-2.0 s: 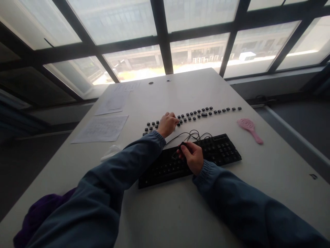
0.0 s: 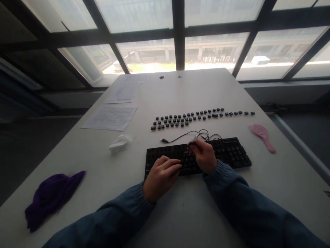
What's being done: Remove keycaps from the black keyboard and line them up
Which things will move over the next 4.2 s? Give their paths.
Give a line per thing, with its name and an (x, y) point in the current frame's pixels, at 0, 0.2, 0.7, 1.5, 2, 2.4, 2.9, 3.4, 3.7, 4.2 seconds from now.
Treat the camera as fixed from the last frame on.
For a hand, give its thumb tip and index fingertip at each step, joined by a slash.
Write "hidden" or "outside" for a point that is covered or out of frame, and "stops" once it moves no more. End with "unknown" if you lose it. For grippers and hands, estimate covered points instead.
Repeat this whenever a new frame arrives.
wire keycap puller with black handle: (192, 145) (188, 145) (185, 148) (198, 139) (190, 152) (191, 155) (191, 153) (190, 149) stops
black keycap: hidden hidden hidden (190, 148) (180, 161) (182, 164) (167, 138) (193, 120) (192, 122) (191, 124)
left hand: (179, 171)/(184, 166) (182, 173)/(185, 167) (182, 173)/(186, 168) (183, 174)/(186, 168) (181, 165)/(184, 156) (182, 166)/(184, 161) (171, 142)/(171, 136) (194, 122)/(196, 121) (193, 124)/(194, 122) (191, 121)/(191, 121)
right hand: (191, 145)/(189, 147) (187, 146)/(185, 149) (185, 150)/(183, 154) (195, 141)/(194, 144) (188, 154)/(185, 156) (186, 158)/(182, 162) (188, 154)/(185, 157) (188, 153)/(185, 154) stops

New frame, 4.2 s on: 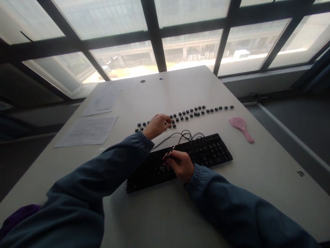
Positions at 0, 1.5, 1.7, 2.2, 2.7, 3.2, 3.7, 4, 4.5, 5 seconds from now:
wire keycap puller with black handle: (168, 155) (169, 151) (172, 159) (172, 156) (174, 156) (178, 149) (173, 160) (173, 164) (173, 168) (179, 166)
black keycap: hidden hidden hidden hidden hidden (172, 159) (162, 168) (162, 169) (161, 171) (150, 147)
left hand: (171, 125)/(172, 124) (169, 178)/(175, 173) (169, 178)/(174, 173) (169, 178)/(174, 175) (169, 179)/(174, 175) (168, 180)/(174, 175) (163, 171)/(165, 165) (163, 170)/(167, 165) (161, 170)/(166, 173) (153, 151)/(155, 146)
right hand: (166, 160)/(164, 161) (169, 154)/(169, 158) (171, 159)/(168, 161) (171, 158)/(170, 162) (169, 158)/(170, 162) (170, 153)/(172, 156) (165, 166)/(161, 168) (164, 170)/(161, 171) (161, 178)/(160, 179) (167, 173)/(165, 176)

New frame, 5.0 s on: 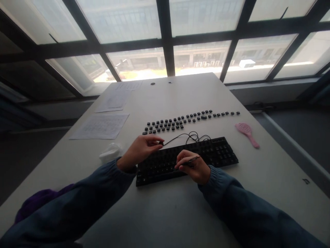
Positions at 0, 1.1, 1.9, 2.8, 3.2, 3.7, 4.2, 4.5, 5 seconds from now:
wire keycap puller with black handle: (189, 162) (196, 147) (185, 144) (188, 151) (190, 149) (187, 160) (188, 164) (186, 169) (186, 164)
black keycap: (161, 143) (187, 126) stops
black keycap: hidden hidden hidden hidden (183, 159) (176, 167) (175, 165) (173, 166) (190, 118)
left hand: (165, 147)/(166, 142) (184, 126)/(183, 124) (182, 179)/(189, 172) (182, 179)/(189, 173) (182, 181)/(189, 173) (179, 169)/(181, 164) (179, 168)/(181, 166) (175, 165)/(175, 165) (190, 122)/(191, 118)
right hand: (178, 168)/(175, 170) (188, 149)/(186, 151) (180, 149)/(182, 153) (183, 153)/(183, 156) (185, 150)/(185, 154) (180, 163)/(176, 166) (177, 167)/(176, 170) (176, 173)/(176, 173) (178, 168)/(178, 169)

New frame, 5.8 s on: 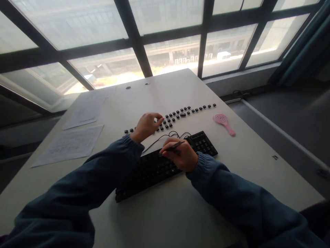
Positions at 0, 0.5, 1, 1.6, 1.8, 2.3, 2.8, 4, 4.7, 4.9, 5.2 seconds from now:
wire keycap puller with black handle: (173, 147) (170, 147) (172, 146) (167, 149) (168, 146) (166, 150) (170, 151) (160, 162) (161, 175) (166, 175) (172, 170)
black keycap: hidden hidden hidden hidden hidden hidden hidden (153, 174) (149, 180) (151, 174) (162, 121)
left hand: (164, 120)/(163, 120) (155, 181)/(160, 174) (159, 185)/(164, 176) (158, 185)/(164, 176) (158, 185)/(164, 176) (158, 185)/(164, 176) (158, 185)/(164, 176) (157, 182)/(157, 170) (152, 180)/(158, 177) (149, 176)/(153, 170) (163, 128)/(164, 123)
right hand: (162, 153)/(162, 156) (166, 152)/(169, 155) (165, 152)/(168, 154) (162, 155)/(166, 157) (162, 153)/(165, 155) (163, 156)/(166, 158) (166, 155)/(167, 158) (153, 170)/(156, 173) (148, 186)/(149, 189) (154, 183)/(153, 186) (162, 177)/(162, 180)

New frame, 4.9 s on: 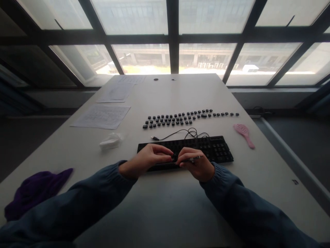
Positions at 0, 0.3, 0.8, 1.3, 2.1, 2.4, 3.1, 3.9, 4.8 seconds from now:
wire keycap puller with black handle: (190, 160) (195, 158) (274, 91) (240, 100) (237, 120) (200, 138) (192, 138) (194, 144) (199, 142)
black keycap: (174, 156) (189, 115) (198, 117) (197, 120) (194, 121) stops
left hand: (173, 158)/(174, 154) (189, 120)/(190, 116) (198, 120)/(199, 118) (195, 123)/(197, 121) (191, 121)/(193, 120) (172, 165)/(176, 164) (178, 168)/(187, 163) stops
right hand: (179, 163)/(177, 166) (186, 161)/(184, 163) (263, 77)/(259, 88) (234, 96)/(225, 103) (226, 120)/(220, 123) (193, 141)/(193, 145) (187, 142)/(189, 146) (189, 145)/(189, 148) (192, 145)/(191, 148)

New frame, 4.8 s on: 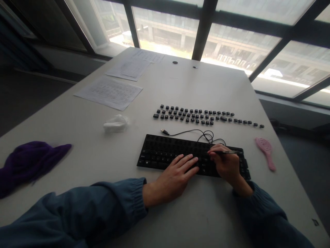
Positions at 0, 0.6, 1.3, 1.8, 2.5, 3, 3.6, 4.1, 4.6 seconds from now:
wire keycap puller with black handle: (220, 152) (214, 170) (199, 195) (195, 193) (205, 159) (205, 161) (206, 165) (240, 151) (221, 149)
black keycap: (205, 158) (191, 165) (182, 172) (188, 136) (217, 114) (217, 118) (213, 119) (210, 120) (210, 120)
left hand: (185, 176)/(199, 169) (196, 169)/(201, 166) (196, 183)/(192, 178) (203, 145)/(199, 141) (227, 121)/(225, 118) (227, 122)/(225, 120) (222, 123)/(221, 121) (213, 117)/(209, 115) (184, 176)/(193, 171)
right hand: (209, 153)/(208, 155) (201, 170)/(198, 170) (191, 191)/(192, 192) (190, 189)/(190, 187) (206, 157)/(203, 152) (205, 159)/(202, 155) (204, 161)/(202, 156) (233, 149)/(226, 149) (214, 152)/(213, 154)

